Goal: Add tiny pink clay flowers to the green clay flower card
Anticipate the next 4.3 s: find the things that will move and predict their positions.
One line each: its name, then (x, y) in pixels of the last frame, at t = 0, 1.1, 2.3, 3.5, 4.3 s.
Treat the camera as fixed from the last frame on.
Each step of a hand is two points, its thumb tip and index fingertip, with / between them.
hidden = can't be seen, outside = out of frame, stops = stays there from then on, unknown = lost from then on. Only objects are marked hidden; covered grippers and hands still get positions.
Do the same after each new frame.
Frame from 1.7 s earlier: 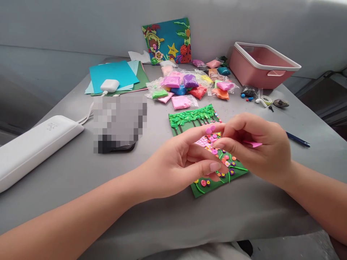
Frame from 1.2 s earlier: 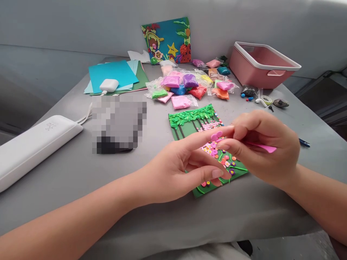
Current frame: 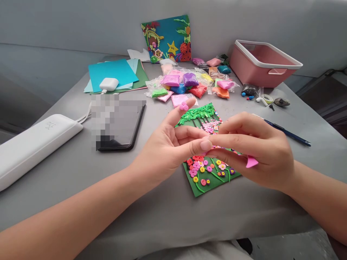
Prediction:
pink plastic sculpting tool: (250, 161) (256, 159) (268, 146) (269, 139) (265, 140)
tiny pink clay flower: (183, 107) (187, 112) (200, 123) (203, 125) (212, 132)
left hand: (220, 140)/(193, 98) (218, 141)/(202, 111) (222, 150)/(215, 125) (223, 159)/(217, 125) (222, 166)/(222, 130)
right hand: (213, 148)/(205, 147) (215, 146)/(210, 148) (223, 136)/(223, 144) (221, 136)/(218, 144) (215, 140)/(235, 141)

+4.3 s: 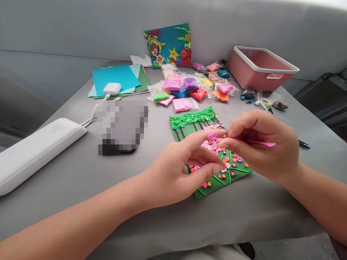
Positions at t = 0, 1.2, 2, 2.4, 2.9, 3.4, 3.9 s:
pink plastic sculpting tool: (262, 143) (269, 135) (254, 143) (261, 144) (258, 139) (237, 162) (233, 163)
tiny pink clay flower: (213, 136) (200, 127) (200, 128) (206, 125) (209, 157) (206, 179) (203, 179)
small pink clay lump: hidden hidden hidden hidden hidden (192, 138) (196, 153)
left hand: (223, 168)/(223, 133) (224, 153)/(213, 131) (220, 152)/(211, 135) (219, 151)/(213, 132) (185, 108)/(189, 125) (208, 153)/(200, 151) (202, 175)/(198, 170)
right hand: (216, 143)/(235, 144) (256, 125)/(236, 138) (225, 139)/(224, 145) (230, 141)/(230, 146) (235, 150)/(229, 161) (220, 179)/(218, 184) (218, 180)/(213, 185)

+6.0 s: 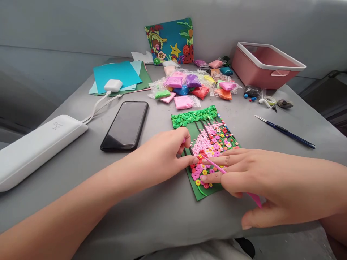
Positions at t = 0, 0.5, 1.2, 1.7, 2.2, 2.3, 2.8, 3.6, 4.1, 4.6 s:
pink plastic sculpting tool: (228, 168) (232, 166) (284, 164) (267, 153) (259, 123) (253, 128) (247, 128) (257, 156) (264, 158) (275, 137)
green clay flower card: (210, 150) (210, 150) (210, 150) (210, 150) (210, 150) (210, 150) (199, 155) stops
small pink clay lump: (184, 141) hidden hidden (214, 146) (201, 135) (199, 135) hidden hidden hidden hidden
left hand: (198, 158)/(183, 151) (196, 157)/(182, 153) (218, 144)/(211, 124) (220, 141)/(214, 126) (213, 126)/(212, 135) (212, 122)/(209, 137) (214, 134)/(202, 125) (223, 153)/(212, 128) (226, 156)/(211, 131) (223, 141)/(217, 130)

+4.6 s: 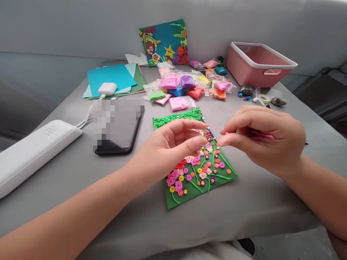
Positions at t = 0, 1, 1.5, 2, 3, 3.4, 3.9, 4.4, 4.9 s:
pink plastic sculpting tool: (262, 135) (250, 141) (258, 145) (257, 147) (254, 142) (255, 132) (250, 152) (249, 149) (247, 150)
left hand: (214, 140)/(209, 130) (215, 148)/(208, 130) (216, 150)/(209, 133) (217, 151)/(210, 137) (210, 163)/(219, 154) (219, 157)/(217, 138) (218, 144)/(201, 120) (216, 136)/(201, 124) (219, 145)/(207, 129)
right hand: (216, 134)/(226, 138) (214, 135)/(214, 137) (215, 140)/(218, 141) (216, 142)/(221, 146) (212, 143)/(212, 143) (210, 147)/(220, 133) (212, 146)/(206, 146) (214, 141)/(206, 145) (216, 139)/(215, 144)

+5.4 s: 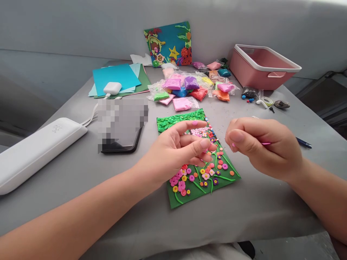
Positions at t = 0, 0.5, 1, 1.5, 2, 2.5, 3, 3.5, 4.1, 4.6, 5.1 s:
pink plastic sculpting tool: (265, 144) (264, 143) (261, 144) (264, 142) (267, 140) (260, 139) (258, 136) (259, 150) (255, 152) (256, 151) (250, 151)
black smartphone: (124, 127) (124, 127) (124, 127) (124, 127) (124, 127) (124, 127) (124, 127) (124, 127) (124, 127) (127, 135) (121, 143)
tiny pink clay petal cluster: (195, 123) (195, 120) (200, 125) (201, 127) (209, 133) (213, 141) (214, 142) (195, 115) (129, 80) hidden hidden
left hand: (221, 145)/(208, 126) (219, 149)/(207, 123) (224, 151)/(212, 127) (225, 152)/(212, 130) (221, 167)/(218, 137) (217, 165)/(219, 144) (216, 164)/(220, 147) (220, 146)/(205, 121) (158, 114)/(129, 79) (153, 113)/(133, 86) (152, 121)/(130, 96)
right hand: (225, 136)/(238, 154) (219, 142)/(219, 148) (218, 145)/(220, 146) (219, 141)/(219, 143) (219, 145)/(215, 141) (216, 142)/(217, 139) (214, 141)/(216, 139) (212, 158)/(206, 140) (215, 146)/(213, 143) (217, 148)/(212, 145) (213, 148)/(209, 145)

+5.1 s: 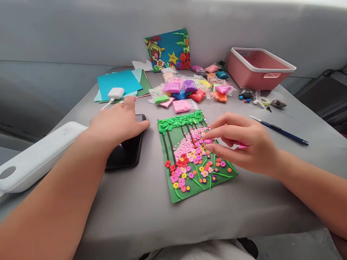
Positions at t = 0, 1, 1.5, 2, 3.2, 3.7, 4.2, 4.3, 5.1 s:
pink plastic sculpting tool: (241, 146) (241, 154) (244, 151) (243, 134) (240, 139) (242, 137) (245, 137) stops
black smartphone: (125, 143) (123, 136) stops
left hand: (153, 122)/(132, 99) (217, 147)/(203, 128) (214, 149)/(199, 127) (212, 138)/(200, 126) (217, 152)/(209, 127) (212, 146)/(208, 129) unknown
right hand: (209, 145)/(204, 142) (208, 146)/(202, 144) (210, 143)/(205, 147) (215, 124)/(213, 131) (210, 135)/(209, 136) (210, 134)/(210, 138) (210, 135)/(211, 137) (211, 135)/(212, 137) (215, 133)/(216, 136)

